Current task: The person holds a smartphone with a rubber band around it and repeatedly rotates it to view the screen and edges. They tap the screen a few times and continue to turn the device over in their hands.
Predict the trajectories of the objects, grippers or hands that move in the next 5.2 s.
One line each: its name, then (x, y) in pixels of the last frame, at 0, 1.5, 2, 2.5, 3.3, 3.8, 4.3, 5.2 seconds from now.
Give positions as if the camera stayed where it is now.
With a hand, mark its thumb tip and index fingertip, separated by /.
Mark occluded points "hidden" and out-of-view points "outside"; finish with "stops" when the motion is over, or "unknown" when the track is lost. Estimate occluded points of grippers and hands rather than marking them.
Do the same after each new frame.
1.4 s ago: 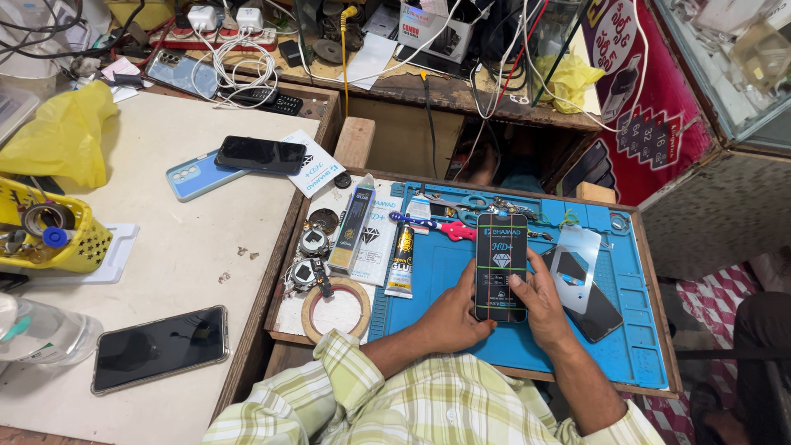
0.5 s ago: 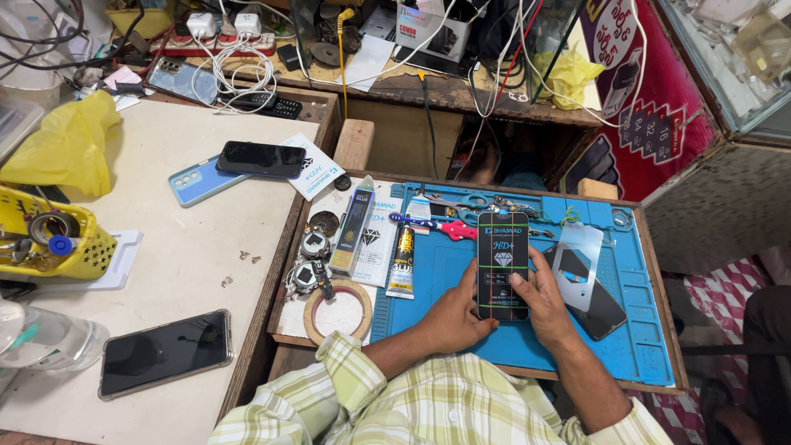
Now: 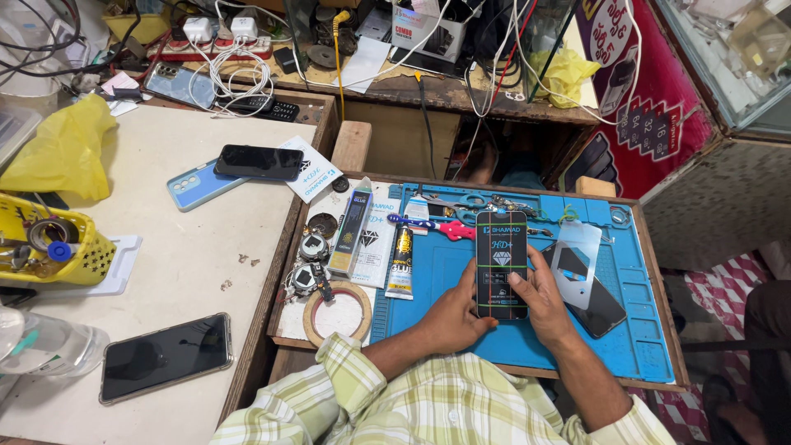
smartphone with printed screen protector and rubber bands: (502, 266) (502, 264) (501, 264) (503, 264) (484, 269) (465, 259) (483, 268) (505, 267)
left hand: (492, 321)/(477, 248) (493, 321)/(474, 249) (493, 319)/(474, 249) (493, 321)/(475, 250) (476, 323)/(458, 257) (449, 315)/(442, 253) (475, 330)/(456, 258) (495, 329)/(477, 253)
right hand: (512, 275)/(512, 245) (510, 274)/(510, 244) (510, 274)/(510, 244) (511, 274)/(510, 245) (492, 275)/(499, 240) (474, 275)/(483, 238) (491, 280)/(495, 245) (518, 276)/(518, 244)

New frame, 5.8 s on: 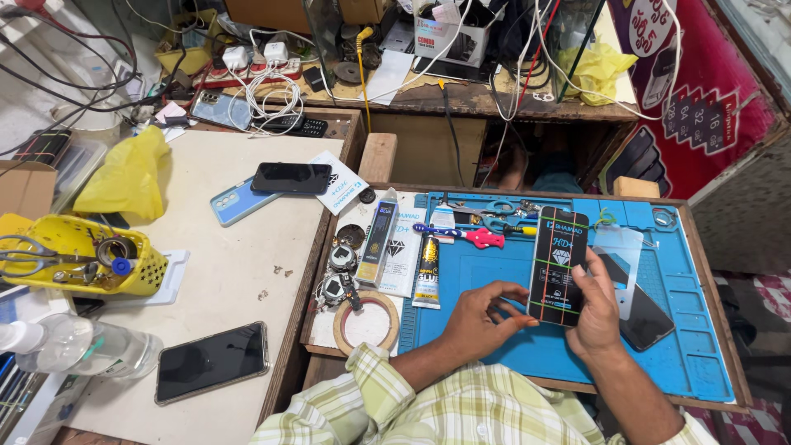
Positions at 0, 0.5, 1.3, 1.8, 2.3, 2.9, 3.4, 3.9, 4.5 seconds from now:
left hand: (531, 324)/(525, 294) (531, 320)/(527, 305) (531, 322)/(526, 303) (530, 322)/(525, 305) (532, 320)/(523, 307) (530, 319)/(523, 310) stops

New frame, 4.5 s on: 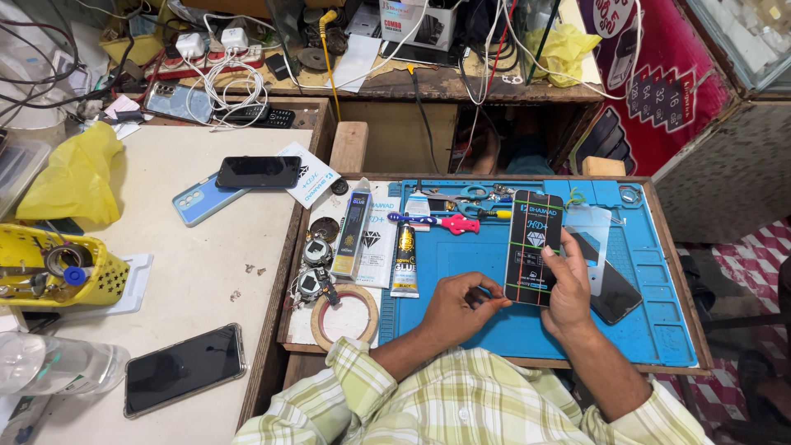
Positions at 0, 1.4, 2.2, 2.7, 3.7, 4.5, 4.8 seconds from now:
left hand: (507, 303)/(499, 298) (507, 306)/(499, 299) (507, 304)/(496, 298) (506, 309)/(500, 265) stops
right hand: (546, 250)/(545, 224) (547, 248)/(541, 226) (548, 247)/(545, 225) (538, 256)/(552, 222) (528, 260)/(552, 221) stops

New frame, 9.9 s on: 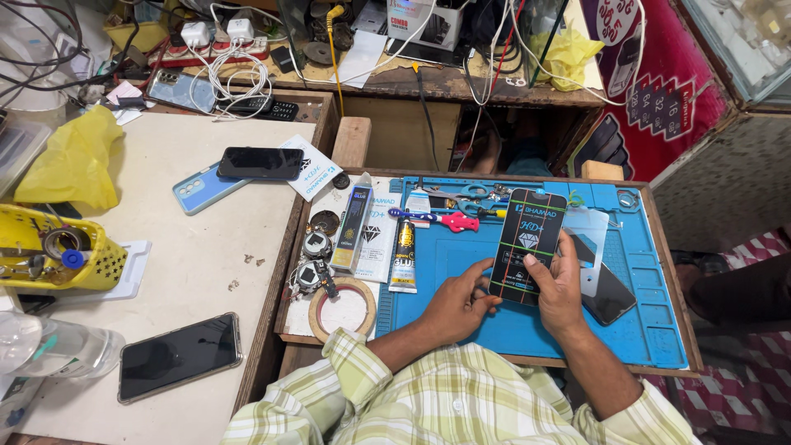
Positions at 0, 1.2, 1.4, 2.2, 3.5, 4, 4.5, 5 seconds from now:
left hand: (492, 299)/(494, 259) (499, 307)/(496, 264) (494, 306)/(494, 260) (496, 306)/(493, 256) (509, 301)/(501, 278) (509, 300)/(501, 281) (502, 300)/(493, 279) (494, 300)/(491, 281)
right hand: (527, 256)/(538, 228) (526, 258)/(536, 228) (525, 257)/(535, 227) (524, 257)/(535, 227) (546, 247)/(536, 230) (548, 250)/(541, 234) (543, 253)/(547, 230) (540, 255)/(552, 227)

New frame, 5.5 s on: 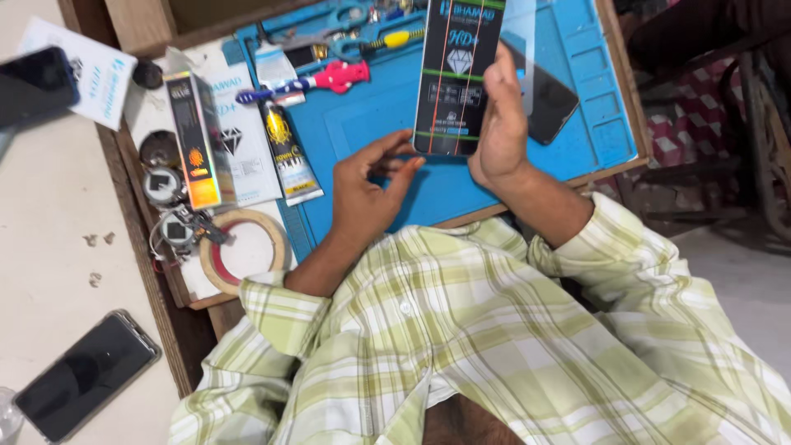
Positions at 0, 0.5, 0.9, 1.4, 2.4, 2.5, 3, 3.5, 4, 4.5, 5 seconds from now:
smartphone with printed screen protector and rubber bands: (457, 72) (455, 60) (407, 79) (407, 114) (433, 116) stops
left hand: (416, 164)/(407, 134) (420, 171)/(390, 113) (400, 177)/(360, 112) (420, 175)/(376, 105) (443, 183)/(415, 116) (442, 183)/(416, 116) (446, 179)/(419, 113) (448, 182)/(417, 114) (446, 182)/(415, 114) (444, 182)/(419, 115) (445, 184)/(412, 117)
right hand: (492, 74)/(474, 37) (523, 79)/(480, 28) (464, 109)/(435, 48) (409, 181)/(434, 83) (453, 121)/(462, 19) (455, 117)/(461, 22) (453, 113)/(459, 19) (462, 99)/(461, 21) (455, 114)/(457, 20) (455, 112)/(458, 24) (461, 119)/(453, 19)

